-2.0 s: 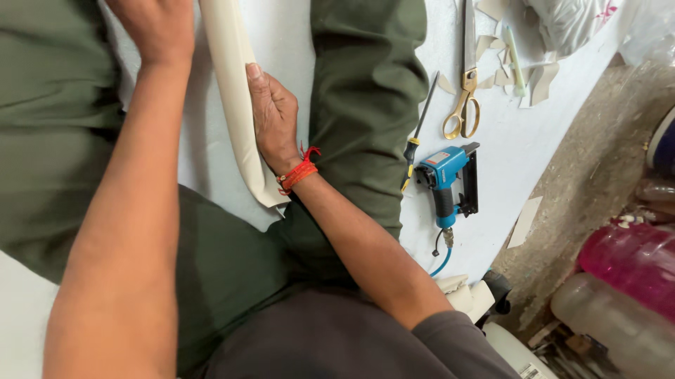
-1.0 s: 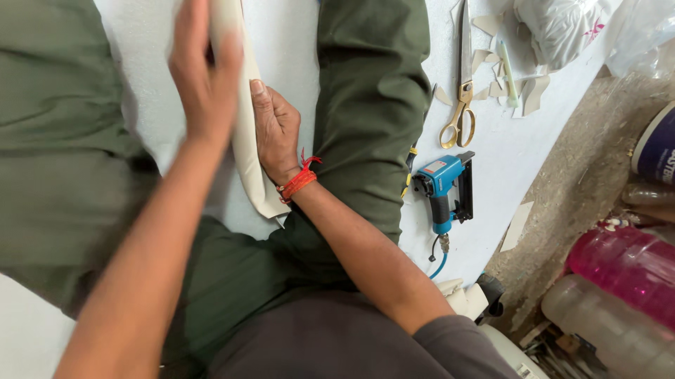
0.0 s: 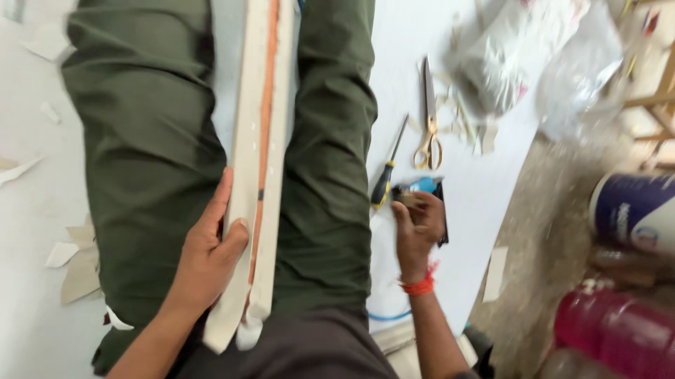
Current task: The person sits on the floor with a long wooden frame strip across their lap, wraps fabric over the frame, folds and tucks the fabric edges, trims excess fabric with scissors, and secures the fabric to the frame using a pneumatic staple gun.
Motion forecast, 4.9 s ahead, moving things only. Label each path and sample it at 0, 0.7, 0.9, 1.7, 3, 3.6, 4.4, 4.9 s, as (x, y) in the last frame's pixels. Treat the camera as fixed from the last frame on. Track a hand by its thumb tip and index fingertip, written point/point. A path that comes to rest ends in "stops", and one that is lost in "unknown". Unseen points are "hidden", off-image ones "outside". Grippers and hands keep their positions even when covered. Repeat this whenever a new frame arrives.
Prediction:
wooden strip wrapped in cream fabric: (260, 142) (260, 136) (262, 136) (267, 136) (266, 134) (207, 122) (199, 128) (194, 132)
blue pneumatic staple gun: (427, 200) (465, 216) (468, 211) (293, 210) (294, 162) (428, 180) (392, 208) (392, 208)
left hand: (242, 225)/(229, 174) (244, 220)/(230, 171) (245, 220)/(232, 171) (251, 226)/(234, 170) (249, 234)/(238, 178) (178, 197)/(169, 128) unknown
right hand: (393, 204)/(408, 194) (457, 207)/(469, 209) (453, 205)/(460, 210) (325, 239)/(306, 211) (335, 207)/(340, 188) (414, 195)/(447, 173) (400, 178)/(408, 170) (383, 174)/(407, 152)

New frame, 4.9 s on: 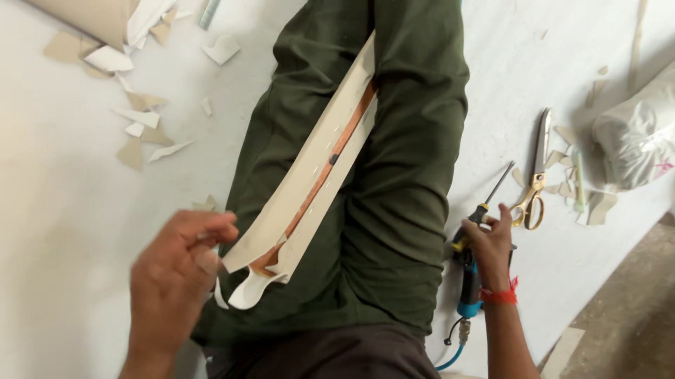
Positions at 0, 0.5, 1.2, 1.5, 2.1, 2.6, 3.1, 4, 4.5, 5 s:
wooden strip wrapped in cream fabric: (322, 163) (316, 162) (320, 158) (319, 158) (320, 157) (316, 151) (319, 149) (334, 147) stops
black and yellow screwdriver: (482, 208) (424, 264) (361, 280) (445, 240) hidden hidden hidden hidden hidden hidden
left hand: (217, 245)/(226, 216) (229, 236)/(233, 234) (237, 264)/(235, 249) (170, 241)/(226, 222) (257, 268)/(257, 251) (251, 268)/(199, 224) (264, 271)/(252, 230) (281, 260)/(285, 224) (267, 266)/(286, 225) (272, 266)/(286, 234)
right hand: (467, 223)/(499, 205) (436, 307)/(431, 273) (388, 317)/(379, 288) (455, 275)/(450, 254) (386, 248)/(369, 260) (270, 254)/(273, 271) (260, 247)/(271, 269) (297, 255)/(311, 273) (295, 256)/(310, 272) (289, 264)/(304, 274)

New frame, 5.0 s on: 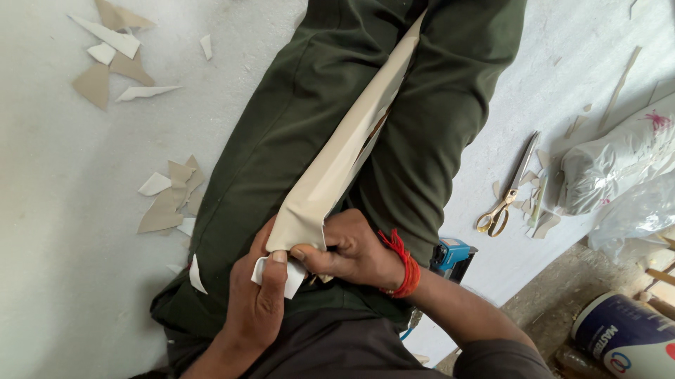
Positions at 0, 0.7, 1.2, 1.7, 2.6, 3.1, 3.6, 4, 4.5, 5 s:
blue pneumatic staple gun: (451, 262) (451, 262) (451, 262) (451, 262) (451, 262) (453, 269) (346, 324) (341, 307) stops
left hand: (274, 252)/(286, 216) (285, 240)/(303, 227) (285, 243)/(280, 206) (285, 263)/(290, 238) (285, 243)/(287, 231) (292, 243)/(290, 235) (286, 241)/(289, 231) (285, 247)/(291, 226) (286, 252)/(292, 228) (279, 250)/(285, 234)
right hand: (298, 255)/(308, 264) (290, 254)/(298, 258) (294, 252)/(295, 257) (293, 254)/(285, 252) (422, 256)/(404, 258) (433, 279)/(465, 263) (379, 355)/(361, 306) (363, 335)/(351, 279) (364, 332)/(347, 270) (382, 345)/(360, 286)

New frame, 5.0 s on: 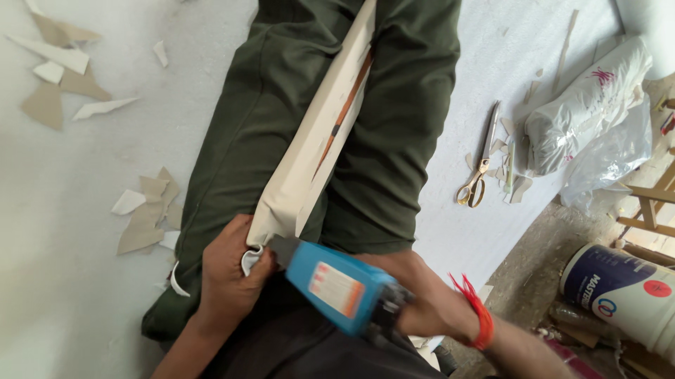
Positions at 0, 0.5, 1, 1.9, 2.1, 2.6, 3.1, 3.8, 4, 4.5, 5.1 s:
blue pneumatic staple gun: (337, 292) (433, 219) (439, 225) (439, 225) (439, 225) (439, 225) (439, 225) (442, 270) (372, 269) (355, 251) (430, 232)
left hand: (270, 245)/(274, 229) (274, 239)/(262, 189) (274, 238)/(259, 189) (282, 242)/(274, 206) (283, 242)/(272, 207) (279, 227)/(279, 208) (292, 226)/(283, 203) (294, 226)/(284, 198) (293, 227)/(282, 197) (289, 230)/(282, 196) (288, 231)/(270, 174)
right hand: (384, 320)/(355, 268) (417, 228)/(436, 213) (294, 234)/(292, 230) (296, 234)/(299, 244) (293, 237)/(301, 243) (291, 239)/(295, 240) (430, 216)/(435, 213) (420, 309)/(421, 294) (382, 314)/(383, 299) (364, 303)/(365, 295) (420, 254)/(398, 234)

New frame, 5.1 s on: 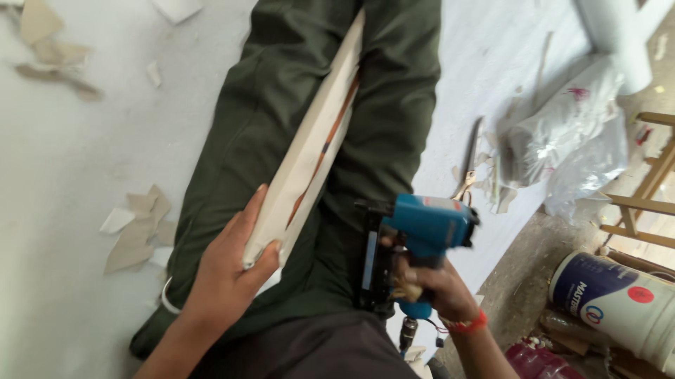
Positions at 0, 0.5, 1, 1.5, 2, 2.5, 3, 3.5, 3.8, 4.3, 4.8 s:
wooden strip wrapped in cream fabric: (314, 140) (316, 140) (312, 139) (311, 138) (312, 139) (311, 139) (310, 139) (304, 140) (312, 140) (317, 144) (301, 134)
blue pneumatic staple gun: (417, 244) (405, 226) (376, 215) (376, 215) (376, 215) (376, 215) (376, 215) (376, 215) (376, 215) (362, 219) (403, 212)
left hand: (276, 246)/(259, 188) (273, 248)/(261, 189) (266, 242)/(255, 188) (265, 244)/(255, 186) (270, 243)/(266, 184) (275, 240)/(272, 184) (270, 227)/(266, 173) (260, 183)/(265, 151) (278, 188)/(274, 146) (299, 201)/(278, 137) (278, 190)/(239, 122)
right hand: (408, 266)/(387, 246) (413, 234)/(419, 220) (401, 240)/(415, 226) (297, 209)/(289, 193) (288, 207)/(290, 222) (286, 209)/(288, 224) (281, 210)/(280, 225) (271, 216)/(274, 232) (280, 217)/(278, 225) (361, 253)/(387, 214) (394, 282)/(384, 243)

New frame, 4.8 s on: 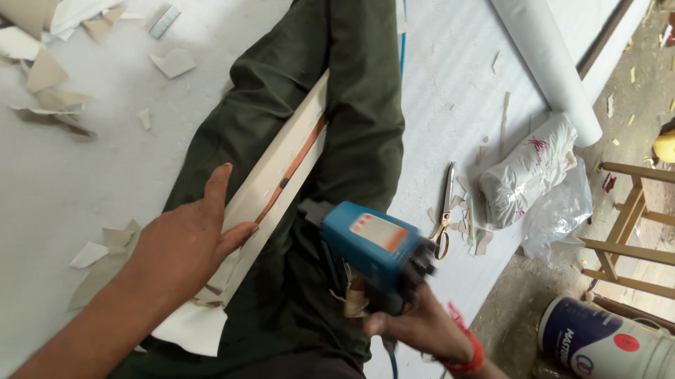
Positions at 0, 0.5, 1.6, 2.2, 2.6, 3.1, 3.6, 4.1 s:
wooden strip wrapped in cream fabric: (276, 177) (281, 175) (280, 181) (278, 181) (279, 180) (279, 180) (278, 180) (237, 175)
blue pneumatic staple gun: (367, 253) (306, 234) (302, 258) (333, 248) (310, 266) (305, 276) (301, 292) (401, 277)
left hand: (251, 230)/(219, 165) (255, 238)/(219, 169) (239, 249)/(222, 170) (224, 238)/(219, 213) (240, 263)/(233, 223) (238, 271)/(182, 213) (241, 272)/(192, 215) (209, 259)/(200, 197)
right hand: (358, 323)/(352, 283) (311, 288)/(308, 248) (307, 305)/(305, 278) (330, 302)/(333, 280) (311, 320)/(318, 301) (310, 324)/(308, 284) (325, 345)/(317, 309) (383, 295)/(411, 275)

